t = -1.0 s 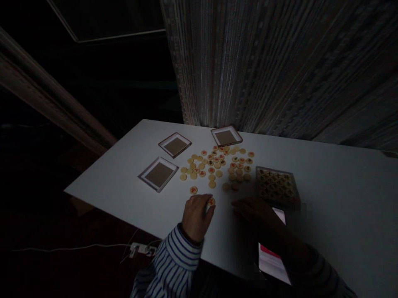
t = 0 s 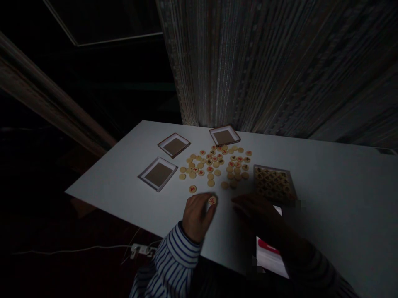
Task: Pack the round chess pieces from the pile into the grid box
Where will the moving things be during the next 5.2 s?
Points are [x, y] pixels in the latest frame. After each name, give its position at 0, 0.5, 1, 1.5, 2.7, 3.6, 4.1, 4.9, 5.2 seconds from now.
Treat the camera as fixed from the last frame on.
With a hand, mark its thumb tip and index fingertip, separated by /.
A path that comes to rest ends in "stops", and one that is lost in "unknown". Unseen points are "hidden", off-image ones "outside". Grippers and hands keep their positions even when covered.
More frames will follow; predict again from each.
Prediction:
round wooden chess piece with red character: [213, 200] [218, 197] [231, 194] [248, 190] hidden hidden [276, 189] stops
left hand: [214, 204]/[213, 197] [219, 202]/[218, 193] [232, 199]/[232, 189] [248, 195]/[251, 186] [266, 189]/[268, 182] [272, 195]/[276, 188] [267, 188]/[271, 185] [269, 191]/[272, 190] [274, 188]/[273, 188]
right hand: [237, 208]/[230, 203] [242, 208]/[236, 203] [258, 205]/[251, 200] [281, 197]/[272, 195] [294, 191]/[285, 189] [284, 193]/[276, 189] stops

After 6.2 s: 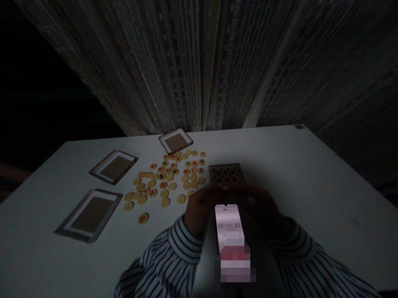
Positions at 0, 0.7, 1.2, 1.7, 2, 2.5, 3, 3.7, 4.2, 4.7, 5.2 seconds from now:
left hand: [221, 194]/[224, 190] [223, 194]/[226, 192] [222, 193]/[224, 190] [224, 193]/[223, 189] [224, 193]/[225, 190] [225, 194]/[227, 191] [214, 192]/[216, 186] stops
right hand: [234, 195]/[227, 190] [235, 195]/[228, 191] [232, 197]/[227, 191] [234, 195]/[228, 190] [231, 200]/[227, 189] [232, 198]/[227, 188] [238, 191]/[234, 184] stops

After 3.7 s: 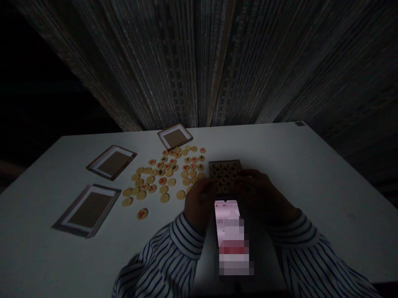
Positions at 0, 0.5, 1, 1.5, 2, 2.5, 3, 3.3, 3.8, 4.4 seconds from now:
right hand: [236, 188]/[233, 180] [236, 188]/[232, 181] [235, 188]/[232, 181] [236, 188]/[232, 182] [235, 189]/[232, 183] [236, 188]/[233, 183] [236, 188]/[232, 182] [239, 187]/[237, 181] [243, 186]/[239, 181] [256, 172]/[253, 169]

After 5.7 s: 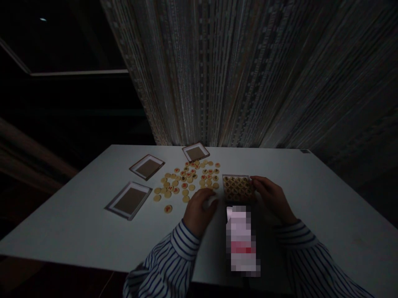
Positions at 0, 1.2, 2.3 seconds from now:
left hand: [215, 201]/[216, 195] [168, 211]/[166, 203] [169, 209]/[168, 201]
right hand: [254, 181]/[250, 179] [208, 204]/[203, 202] [200, 211]/[194, 209]

